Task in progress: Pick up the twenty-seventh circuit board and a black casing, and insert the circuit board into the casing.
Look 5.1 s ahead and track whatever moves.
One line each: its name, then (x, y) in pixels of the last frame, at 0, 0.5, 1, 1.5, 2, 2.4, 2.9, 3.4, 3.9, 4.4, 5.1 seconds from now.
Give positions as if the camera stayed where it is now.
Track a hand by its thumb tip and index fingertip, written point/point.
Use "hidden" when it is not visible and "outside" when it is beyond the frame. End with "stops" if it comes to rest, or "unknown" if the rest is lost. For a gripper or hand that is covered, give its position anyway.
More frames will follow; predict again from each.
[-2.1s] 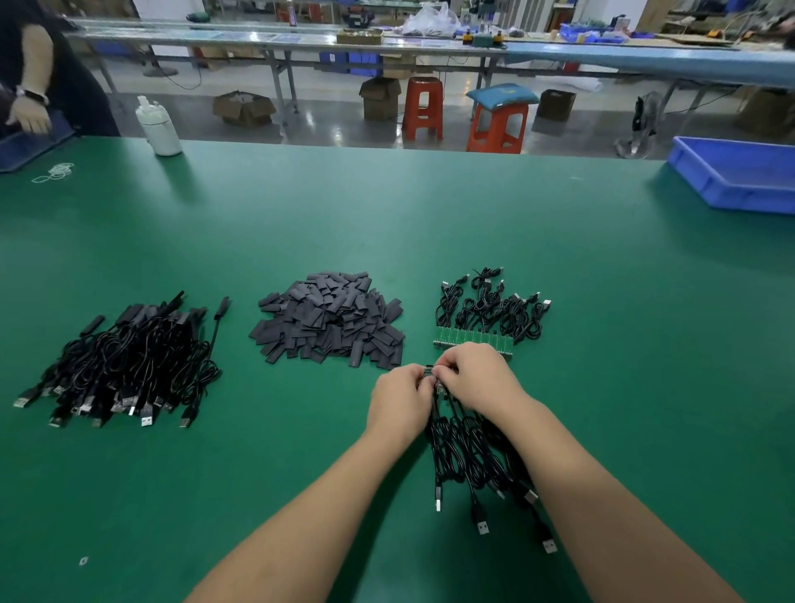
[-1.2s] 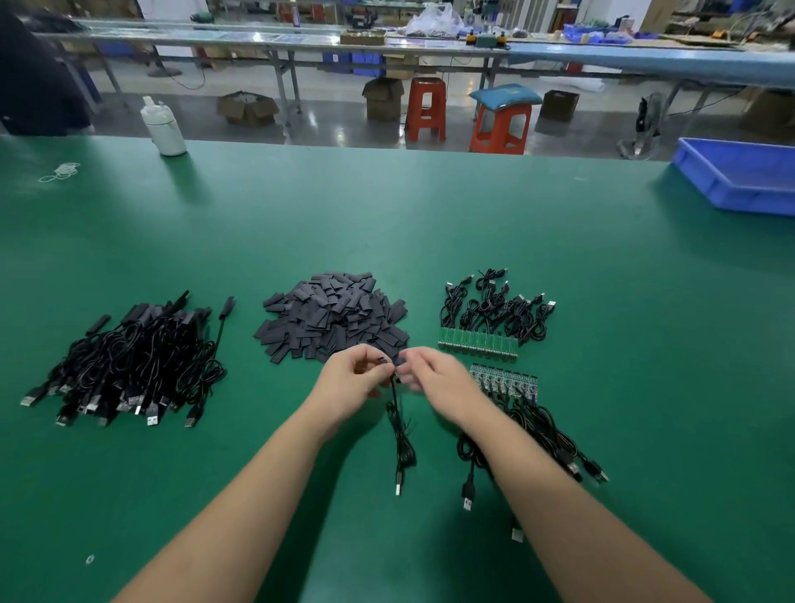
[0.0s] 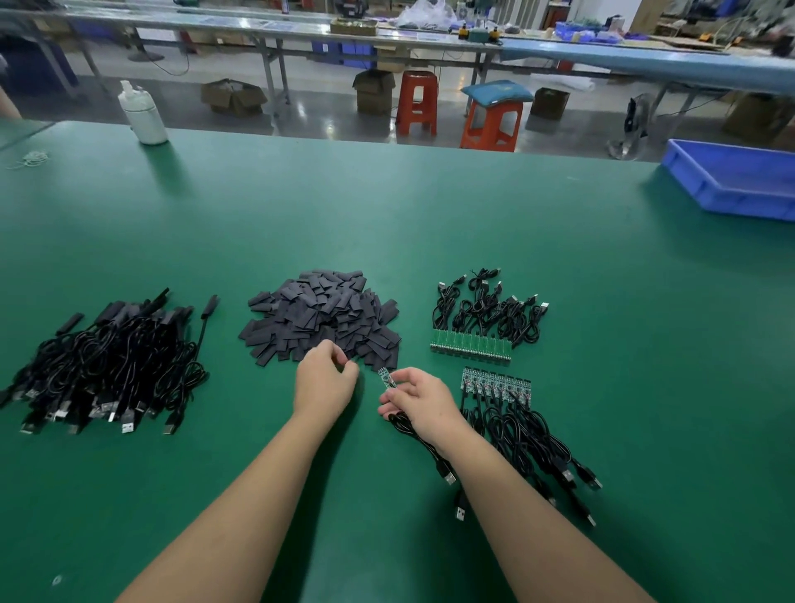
flat black casing: (338, 362) (349, 398) (341, 394) (354, 390) (355, 390) (358, 394) (365, 395) (370, 394) (374, 398) (377, 398) (372, 393)
left hand: (349, 363)/(344, 365) (352, 409)/(341, 405) (343, 395)/(345, 386) (351, 394)/(353, 381) (354, 396)/(357, 380) (356, 397)/(361, 385) (362, 393)/(370, 388) (369, 394)/(377, 388) (371, 397)/(384, 388) (375, 397)/(388, 389) (359, 409)/(363, 400)
right hand: (392, 391)/(389, 380) (386, 392)/(380, 381) (386, 395)/(377, 387) (385, 397)/(373, 389) (384, 397)/(374, 390) (384, 398)/(374, 393) (385, 399)/(375, 394) (387, 400)/(378, 387) (390, 400)/(375, 388) (391, 401)/(376, 385) (383, 385)/(374, 408)

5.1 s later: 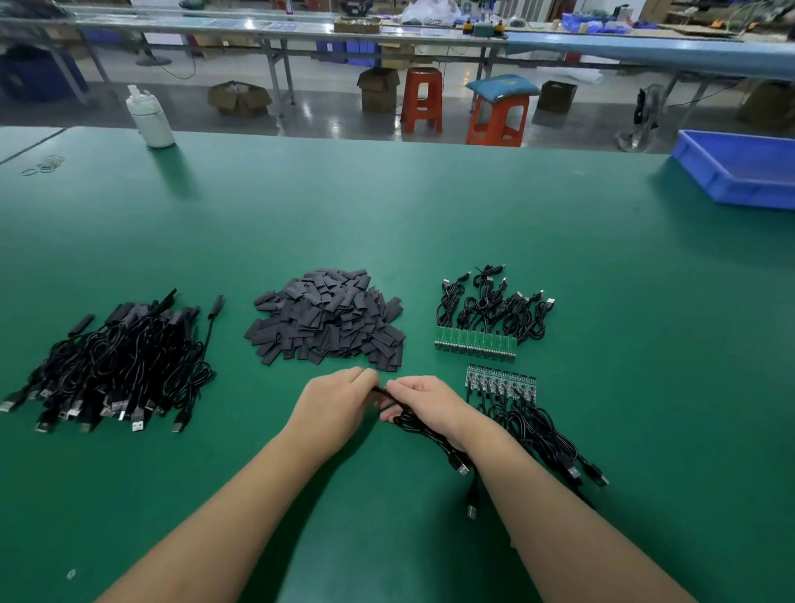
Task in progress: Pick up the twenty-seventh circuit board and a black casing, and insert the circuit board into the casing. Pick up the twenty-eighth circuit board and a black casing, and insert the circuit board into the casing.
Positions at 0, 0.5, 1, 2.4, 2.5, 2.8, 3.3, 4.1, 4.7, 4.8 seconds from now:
black USB cable with small circuit board: (411, 423) (405, 425) (398, 421) (232, 360) (217, 355) (228, 358) stops
black USB cable with small circuit board: hidden hidden hidden hidden hidden hidden (448, 456) (450, 455) (393, 445) (363, 437)
flat black casing: (375, 392) (367, 402) (362, 406) (248, 314) (229, 312) (236, 326) stops
circuit board strip with attached black cables: (517, 424) (517, 424) (517, 424) (497, 432) (496, 432) (496, 436) (486, 443) (492, 444) (502, 441) (500, 442)
left hand: (364, 408)/(367, 398) (366, 401)/(372, 393) (364, 411)/(372, 405) (233, 367)/(225, 373) (215, 361)/(205, 367) (209, 349)/(206, 337) (454, 381)/(447, 371) (445, 378)/(441, 397) (403, 363)/(415, 369) (388, 361)/(399, 370)
right hand: (386, 383)/(378, 406) (377, 400)/(376, 413) (373, 405)/(374, 410) (474, 372)/(471, 366) (474, 376)/(474, 362) (472, 372)/(470, 361) (441, 367)/(438, 361) (455, 370)/(450, 376) (480, 368)/(476, 369) (476, 361)/(472, 352)

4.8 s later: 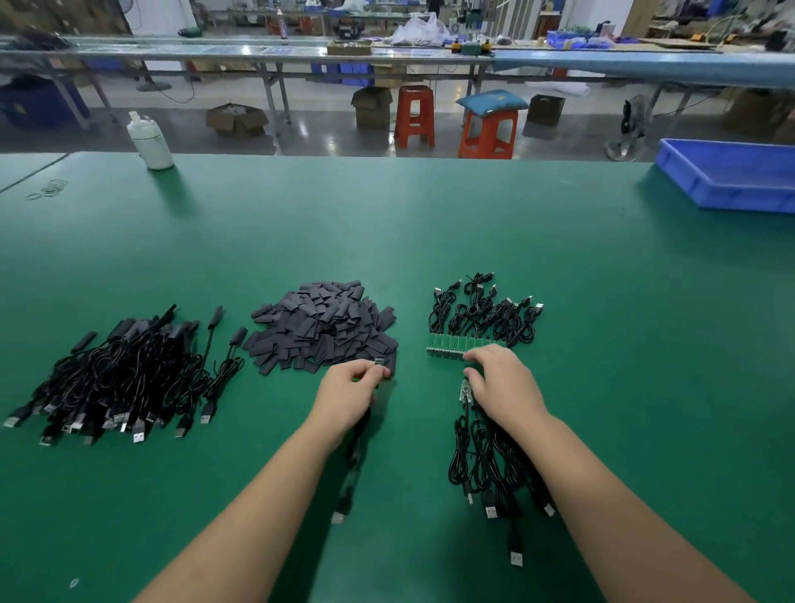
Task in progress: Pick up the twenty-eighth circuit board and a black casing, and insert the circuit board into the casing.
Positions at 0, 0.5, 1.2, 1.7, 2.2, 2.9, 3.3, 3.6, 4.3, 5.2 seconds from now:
black USB cable with small circuit board: (358, 441) (403, 440) (418, 458) (421, 461) stops
flat black casing: hidden (266, 365) (269, 371) (272, 385) (313, 404) (335, 409) (340, 409) (341, 411) (346, 415) (360, 412)
left hand: (381, 367)/(391, 375) (371, 374)/(364, 380) (273, 379)/(265, 367) (272, 394)/(264, 389) (309, 410)/(304, 405) (335, 409)/(339, 396) (341, 415)/(345, 403) (343, 417)/(347, 400) (344, 419)/(352, 408) (360, 413)/(367, 406)
right hand: (467, 365)/(463, 356) (374, 390)/(372, 384) (379, 408)/(371, 395) (375, 410)/(369, 405) (374, 413)/(366, 406) (376, 411)/(365, 405) (376, 411)/(366, 406) (377, 412)/(366, 406) (377, 412)/(367, 409) (375, 413)/(362, 413)

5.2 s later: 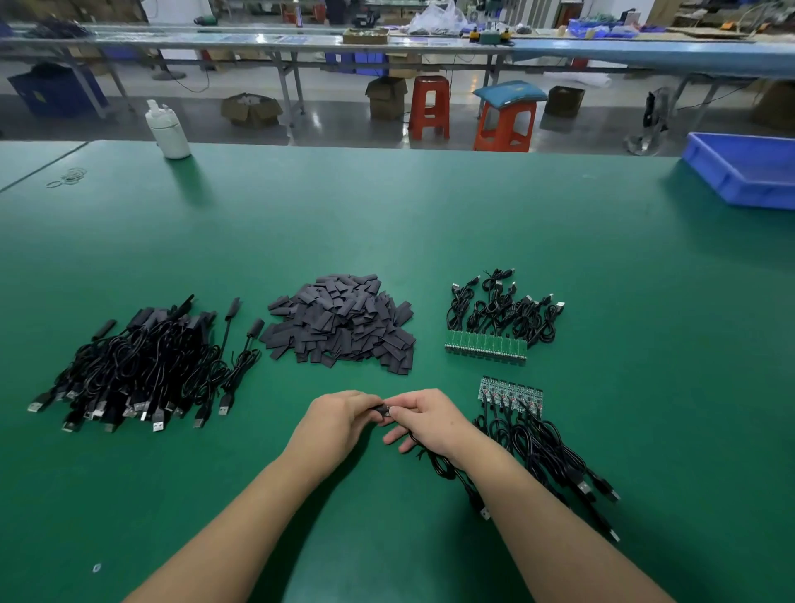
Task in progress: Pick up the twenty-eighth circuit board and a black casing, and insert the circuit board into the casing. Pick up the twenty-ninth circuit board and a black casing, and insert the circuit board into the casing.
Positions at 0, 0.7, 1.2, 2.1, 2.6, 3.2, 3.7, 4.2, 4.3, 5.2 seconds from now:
black USB cable with small circuit board: (242, 364) (242, 364) (242, 364) (242, 364) (242, 364) (229, 347) hidden hidden hidden hidden
black USB cable with small circuit board: (441, 464) (441, 467) (430, 462) (381, 414) (235, 341) (220, 351) hidden hidden hidden hidden
black USB cable with small circuit board: hidden hidden hidden hidden hidden hidden hidden (478, 455) (478, 456) (430, 459)
flat black casing: (379, 409) (388, 410) (384, 392) (422, 371) (255, 296) (239, 314) hidden hidden hidden hidden
circuit board strip with attached black cables: (523, 438) (523, 438) (523, 438) (523, 438) (523, 438) (523, 438) (523, 438) (515, 443) (515, 444) (463, 447)
left hand: (378, 409)/(385, 402) (388, 411)/(398, 396) (383, 406)/(386, 353) (388, 412)/(380, 405) (241, 343)/(223, 338) (218, 381)/(235, 351) (288, 372)/(292, 347) (406, 398)/(413, 387) (409, 403)/(416, 393) (419, 394)/(418, 401)
right hand: (393, 410)/(379, 409) (402, 411)/(384, 399) (394, 410)/(380, 405) (409, 384)/(401, 381) (382, 403)/(382, 399) (377, 415)/(378, 402) (381, 408)/(378, 402) (485, 371)/(488, 364) (492, 384)/(505, 379) (428, 384)/(422, 386)

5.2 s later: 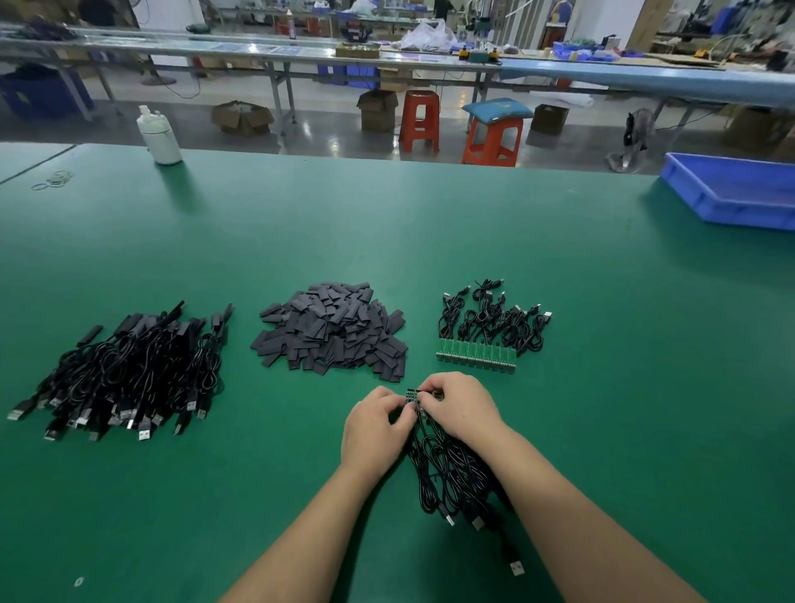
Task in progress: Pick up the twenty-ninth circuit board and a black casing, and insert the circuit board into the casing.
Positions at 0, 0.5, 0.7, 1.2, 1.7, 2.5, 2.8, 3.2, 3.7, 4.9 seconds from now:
black USB cable with small circuit board: (422, 466) (420, 465) (418, 464) (412, 456) (409, 447) (415, 453) (417, 455) (419, 457) (423, 460) (425, 462)
flat black casing: hidden hidden hidden hidden hidden (280, 340) (273, 351) (320, 374) (327, 405) (341, 412)
circuit board strip with attached black cables: (455, 454) (451, 453) (449, 455) (496, 442) (507, 438) stops
left hand: (411, 401)/(410, 409) (407, 399)/(408, 411) (407, 399)/(409, 409) (402, 394)/(410, 402) (397, 390)/(398, 396) (284, 341)/(280, 329) (273, 353)/(274, 348) (318, 368)/(323, 371) (326, 413)/(331, 397) (335, 419)/(337, 418)
right hand: (420, 392)/(414, 393) (420, 389)/(415, 392) (419, 388)/(416, 393) (460, 386)/(455, 392) (411, 382)/(407, 376) (394, 405)/(386, 391) (392, 405)/(380, 396) (388, 404)/(381, 399) stops

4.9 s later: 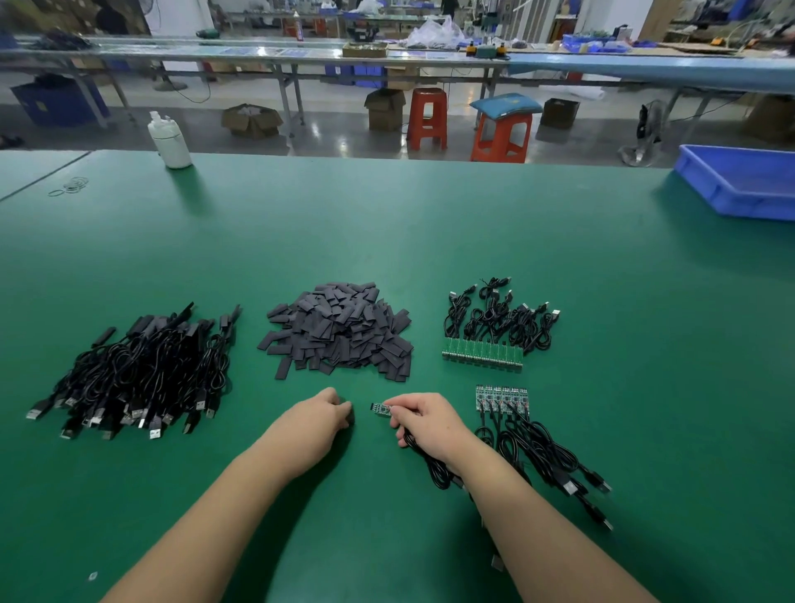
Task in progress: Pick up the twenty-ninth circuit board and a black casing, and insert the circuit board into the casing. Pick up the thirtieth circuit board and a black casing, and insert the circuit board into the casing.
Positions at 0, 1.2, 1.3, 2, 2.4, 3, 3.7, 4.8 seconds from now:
black USB cable with small circuit board: (430, 461) (431, 462) (430, 462) (433, 464) (433, 464) (432, 462) (431, 461) (373, 401)
flat black casing: (347, 412) (365, 407) (363, 407) (365, 411) (369, 413) (384, 412) (389, 416) (408, 349)
left hand: (340, 419)/(343, 417) (361, 413)/(368, 401) (356, 412)/(363, 403) (361, 412)/(368, 401) (365, 413)/(370, 403) (380, 414)/(386, 402) (385, 417)/(393, 402) (382, 406)/(375, 394)
right hand: (396, 408)/(383, 403) (394, 410)/(381, 407) (395, 409)/(382, 406) (396, 413)/(383, 411) (391, 416)/(380, 414) (400, 415)/(382, 402) (397, 413)/(376, 405) (416, 374)/(413, 358)

